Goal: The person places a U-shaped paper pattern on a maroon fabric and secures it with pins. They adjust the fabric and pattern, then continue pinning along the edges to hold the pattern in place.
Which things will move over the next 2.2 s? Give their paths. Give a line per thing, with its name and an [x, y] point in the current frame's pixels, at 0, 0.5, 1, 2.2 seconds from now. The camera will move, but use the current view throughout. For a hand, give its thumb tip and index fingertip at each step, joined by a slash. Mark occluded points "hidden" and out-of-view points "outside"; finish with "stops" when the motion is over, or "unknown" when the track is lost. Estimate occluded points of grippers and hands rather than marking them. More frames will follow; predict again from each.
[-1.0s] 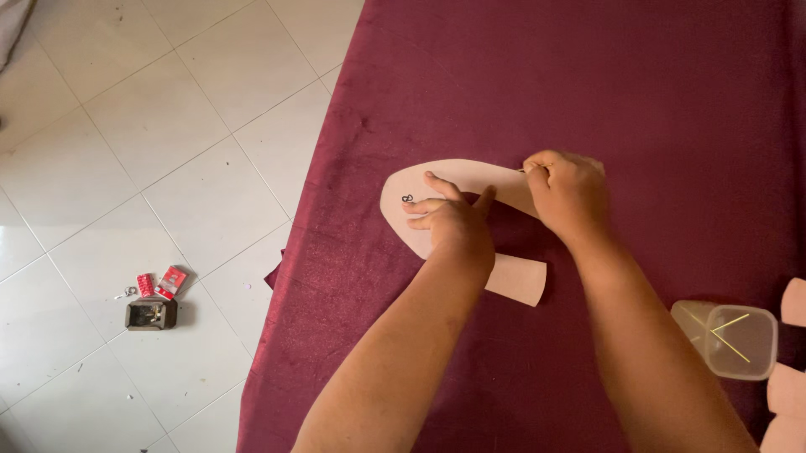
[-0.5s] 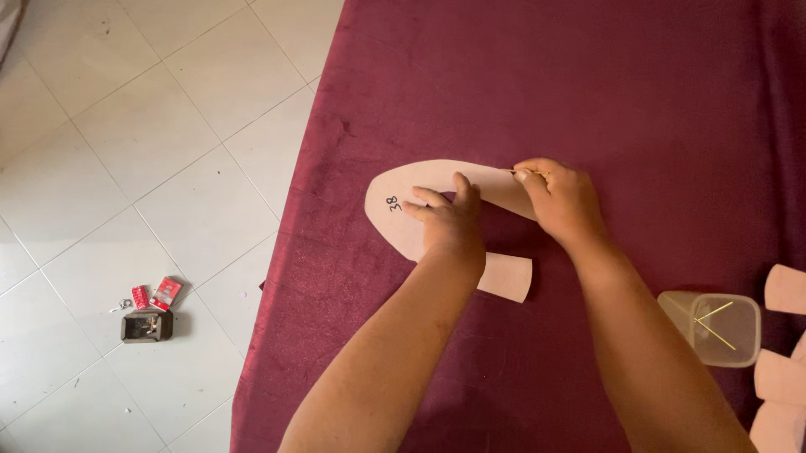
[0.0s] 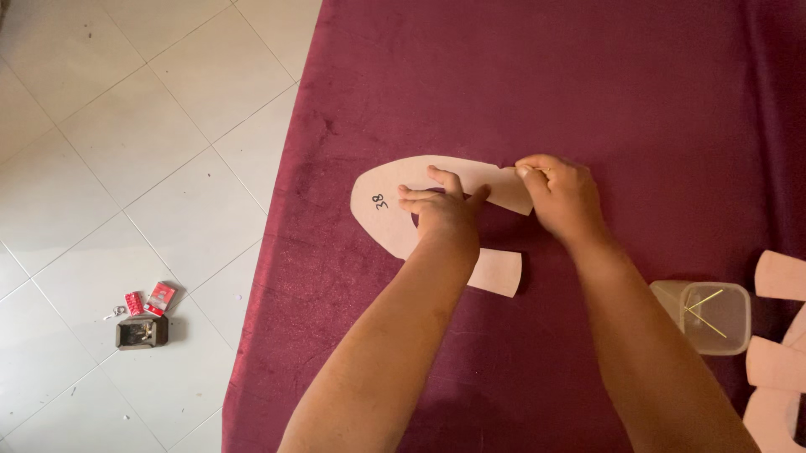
thin yellowish marking stick: [509, 166] [539, 171] [543, 188] [546, 192]
right hand: [531, 164]/[528, 164] [544, 164]/[543, 167] [550, 178]/[547, 182] [548, 185]/[547, 186]

